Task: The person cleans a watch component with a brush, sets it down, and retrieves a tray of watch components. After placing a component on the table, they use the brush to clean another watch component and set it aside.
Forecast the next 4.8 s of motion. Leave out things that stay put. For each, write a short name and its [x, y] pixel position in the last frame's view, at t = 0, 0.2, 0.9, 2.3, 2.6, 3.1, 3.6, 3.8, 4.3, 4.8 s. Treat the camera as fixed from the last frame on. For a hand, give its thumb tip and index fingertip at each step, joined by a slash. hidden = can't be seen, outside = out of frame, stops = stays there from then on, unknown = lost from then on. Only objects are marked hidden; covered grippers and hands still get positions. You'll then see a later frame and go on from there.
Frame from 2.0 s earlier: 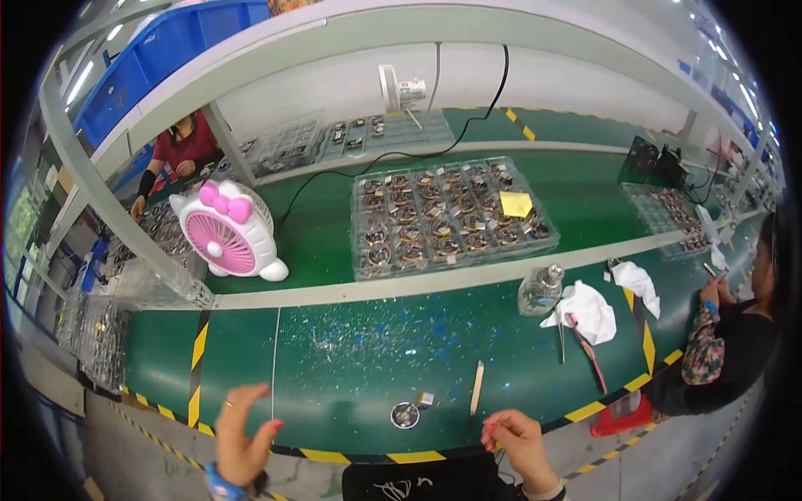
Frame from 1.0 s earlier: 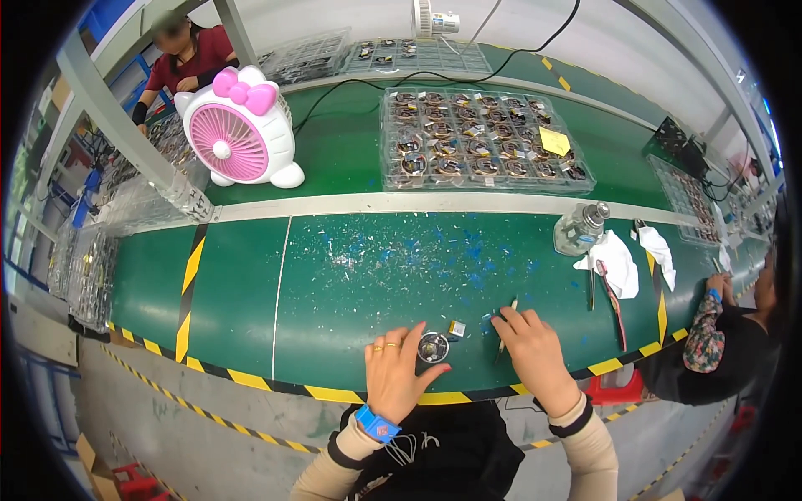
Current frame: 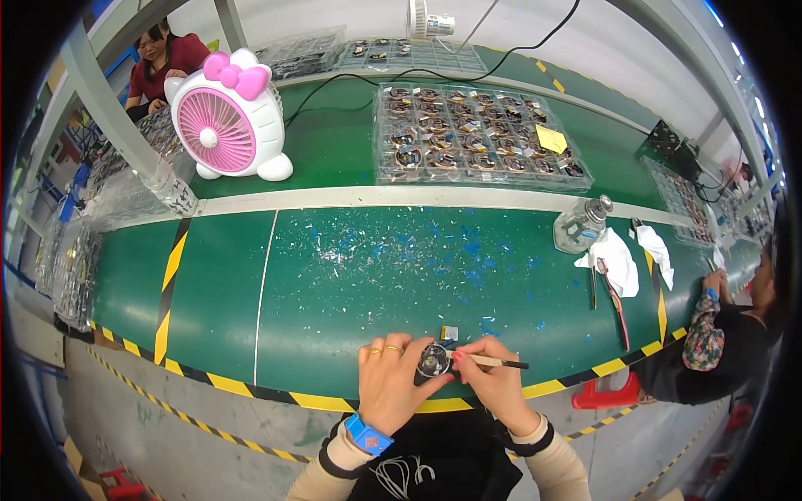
wooden brush with black end: [490, 361] [490, 362] [487, 379] [480, 386] stops
left hand: [444, 376]/[428, 340] [446, 370]/[427, 338] [438, 366]/[422, 339] [434, 361]/[416, 335] stops
right hand: [452, 356]/[457, 355] [448, 349]/[455, 348] [443, 353]/[452, 351] [431, 354]/[442, 351] stops

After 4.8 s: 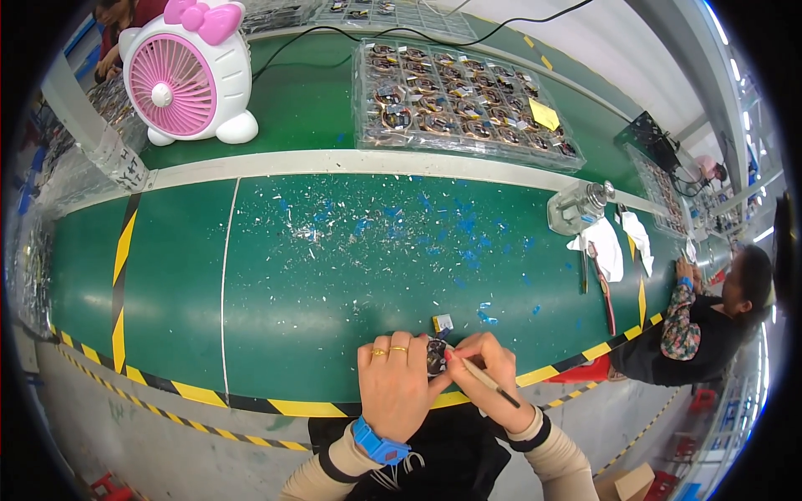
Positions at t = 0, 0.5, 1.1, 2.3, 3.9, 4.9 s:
wooden brush with black end: [484, 378] [489, 375] [489, 370] [495, 367] [492, 356] hidden
round black watch component with attached battery: [438, 356] [440, 356] [438, 355] [439, 351] [437, 350] [447, 392]
right hand: [446, 356]/[461, 353] [450, 353]/[463, 350] [455, 361]/[462, 351] [457, 355]/[461, 349] [454, 347]/[456, 342] [472, 419]/[458, 412]

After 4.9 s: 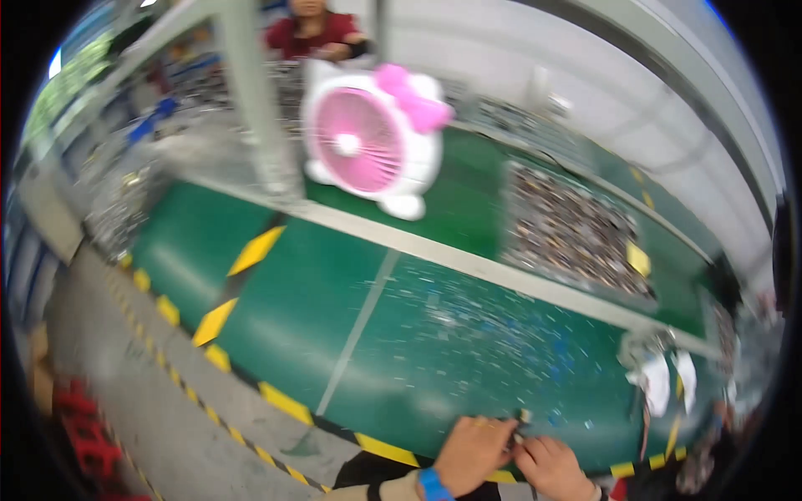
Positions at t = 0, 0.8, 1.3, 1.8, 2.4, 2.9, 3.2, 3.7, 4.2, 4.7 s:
wooden brush with black end: hidden [536, 498] [551, 439] [551, 438] [547, 449] [541, 453] [542, 454] [537, 473] hidden hidden
round black watch component with attached battery: [514, 438] [497, 475] [517, 423] [518, 420] [523, 432] [522, 430] [522, 432] [517, 447] [499, 472] hidden
clear plastic tray of watch components: [269, 90] [269, 90] [269, 90] [269, 90] [269, 90] [269, 90] [269, 90] [269, 90] [269, 90] [211, 134]
left hand: [514, 452]/[515, 422] [494, 490]/[494, 463] [515, 438]/[517, 408] [517, 431]/[516, 405] [520, 450]/[524, 421] [515, 451]/[523, 426] [516, 447]/[529, 417] [493, 464]/[499, 410] [137, 197]/[160, 220] [160, 183]/[168, 189]
right hand: [523, 462]/[518, 453] [523, 494]/[526, 486] [528, 425]/[536, 425] [530, 422]/[536, 419] [527, 432]/[536, 427] [526, 439]/[534, 433] [526, 439]/[538, 436] [518, 453]/[528, 452] [509, 491]/[514, 488] [485, 484]/[497, 480]

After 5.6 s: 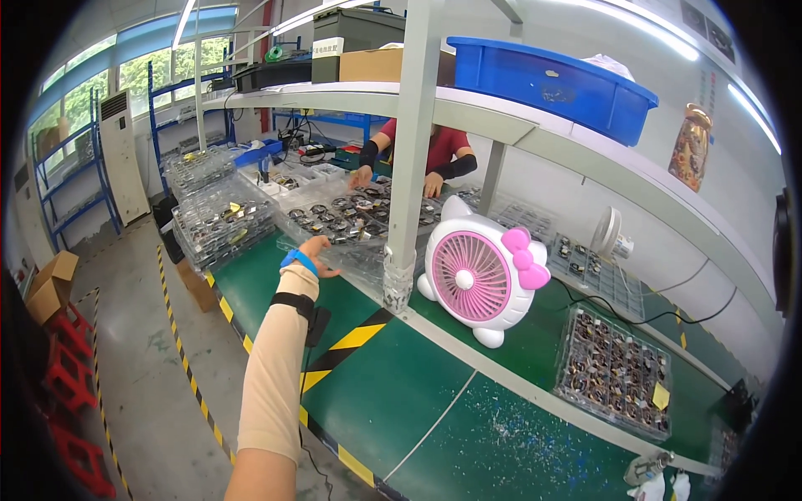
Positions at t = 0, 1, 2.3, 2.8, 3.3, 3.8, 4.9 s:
clear plastic tray of watch components: [355, 218] [328, 237] [325, 248] [330, 238] [298, 268] [265, 306] [247, 339]
left hand: [330, 250]/[321, 245] [306, 288]/[311, 283] [274, 280]/[285, 278] [287, 270]/[295, 267] [249, 305]/[259, 300] [209, 361]/[218, 353] [169, 380]/[181, 377]

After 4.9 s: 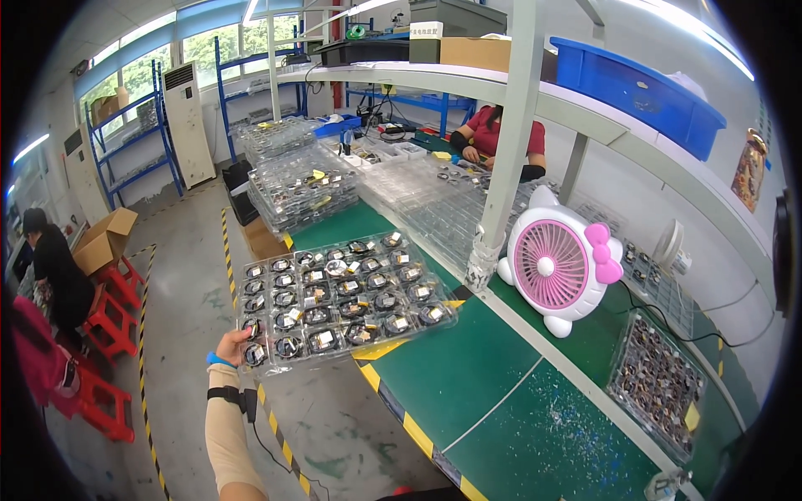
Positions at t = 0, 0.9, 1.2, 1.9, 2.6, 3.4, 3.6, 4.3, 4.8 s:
round black watch component with attached battery: hidden hidden hidden hidden outside outside outside outside [567, 500]
clear plastic tray of watch components: [338, 296] [357, 282] [350, 285] [365, 273] [373, 267] stops
round white watch component: [336, 267] [371, 256] [364, 258] [381, 248] [390, 245] stops
left hand: [248, 328]/[261, 326] [252, 304]/[272, 293] [287, 299]/[290, 293] [285, 249]/[287, 262] [315, 321]/[313, 310] outside/[577, 492] outside/[579, 495] outside/[573, 490] outside/[571, 489]

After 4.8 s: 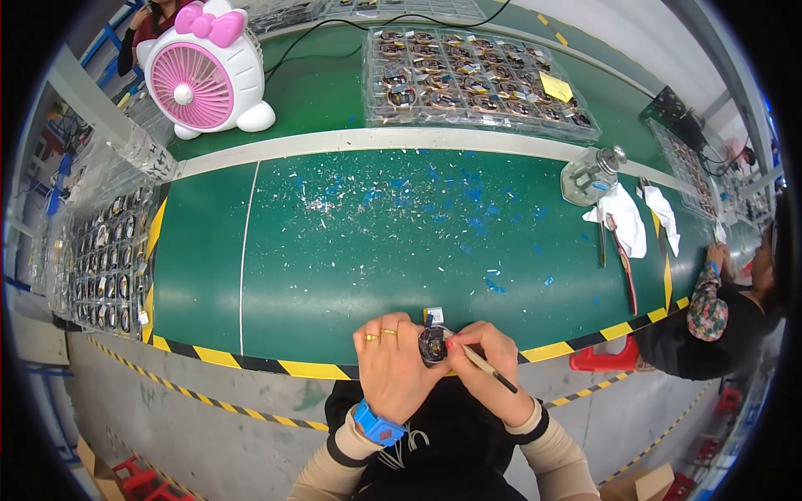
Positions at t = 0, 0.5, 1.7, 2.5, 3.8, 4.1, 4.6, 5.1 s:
round white watch component: [119, 222] [119, 222] [119, 222] [119, 222] [82, 247] [72, 242] hidden hidden
left hand: [448, 349]/[419, 328] [445, 352]/[419, 330] [345, 484]/[311, 455] [70, 317]/[70, 310] [59, 255]/[65, 257] [48, 252]/[53, 249] [79, 218]/[82, 220] [89, 216]/[83, 227]
right hand: [447, 343]/[457, 339] [446, 349]/[452, 346] [406, 482]/[420, 467] [392, 462]/[404, 448] [359, 416]/[369, 408] [343, 431]/[353, 424] [375, 374]/[388, 385] [362, 353]/[375, 373]

